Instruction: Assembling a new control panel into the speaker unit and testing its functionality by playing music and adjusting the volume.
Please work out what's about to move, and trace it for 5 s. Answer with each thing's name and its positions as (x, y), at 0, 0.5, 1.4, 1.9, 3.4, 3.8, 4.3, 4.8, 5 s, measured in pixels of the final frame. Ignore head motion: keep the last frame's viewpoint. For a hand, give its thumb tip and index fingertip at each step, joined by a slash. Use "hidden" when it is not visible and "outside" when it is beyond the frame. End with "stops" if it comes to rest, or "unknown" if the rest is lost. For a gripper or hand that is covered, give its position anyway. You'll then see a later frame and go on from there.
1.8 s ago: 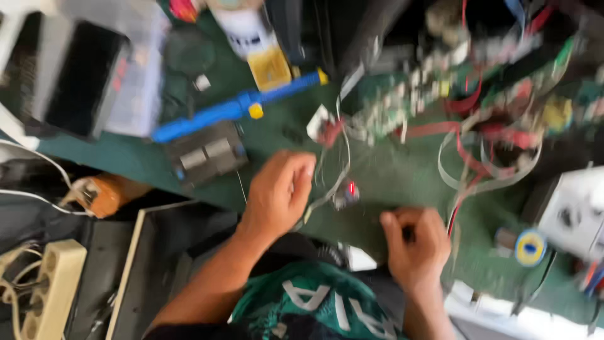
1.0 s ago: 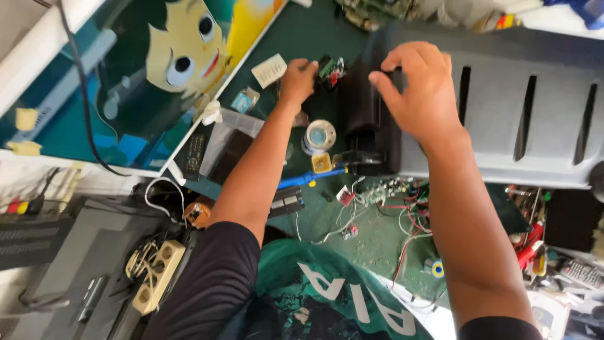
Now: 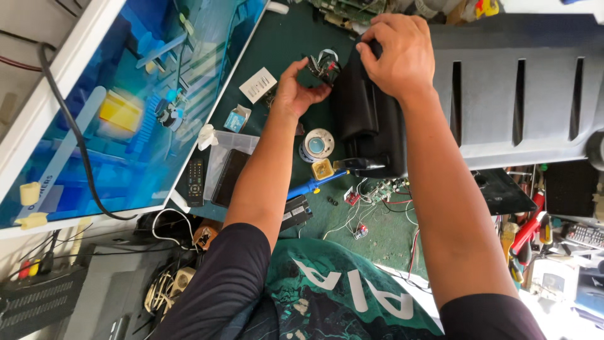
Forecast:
black control panel with red LED display: (324, 69) (324, 62) (324, 51) stops
left hand: (306, 61)/(310, 64) (327, 39)/(320, 52) (317, 62)/(318, 55) (306, 45)/(311, 54) (310, 44)/(301, 59) (312, 45)/(303, 58) (305, 45)/(302, 53) (311, 63)/(303, 57) (310, 67)/(301, 56)
right hand: (362, 46)/(367, 40) (347, 59)/(355, 46) (344, 42)/(348, 42) (346, 40)/(346, 39) (348, 38)/(345, 38) (348, 41)/(345, 40) (345, 37)/(343, 34) stops

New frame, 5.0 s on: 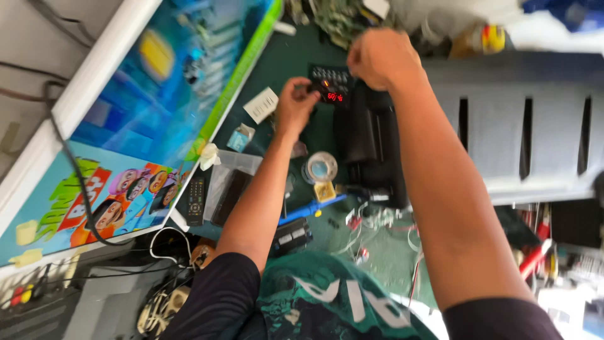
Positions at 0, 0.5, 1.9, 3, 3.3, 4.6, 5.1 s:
left hand: (318, 94)/(309, 83) (322, 74)/(312, 81) stops

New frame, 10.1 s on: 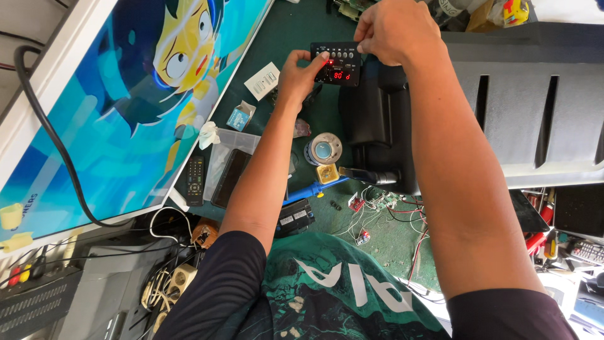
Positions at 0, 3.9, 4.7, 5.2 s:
right hand: (362, 45)/(361, 41) (362, 47)/(380, 55) (365, 48)/(361, 44) (364, 48)/(362, 44)

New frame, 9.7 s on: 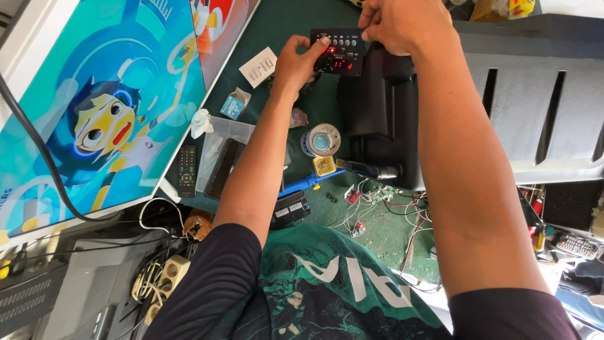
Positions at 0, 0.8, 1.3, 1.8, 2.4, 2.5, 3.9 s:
left hand: (324, 39)/(311, 52) (323, 40)/(312, 51) (323, 40)/(313, 51) (319, 38)/(313, 49) (316, 48)/(313, 47) stops

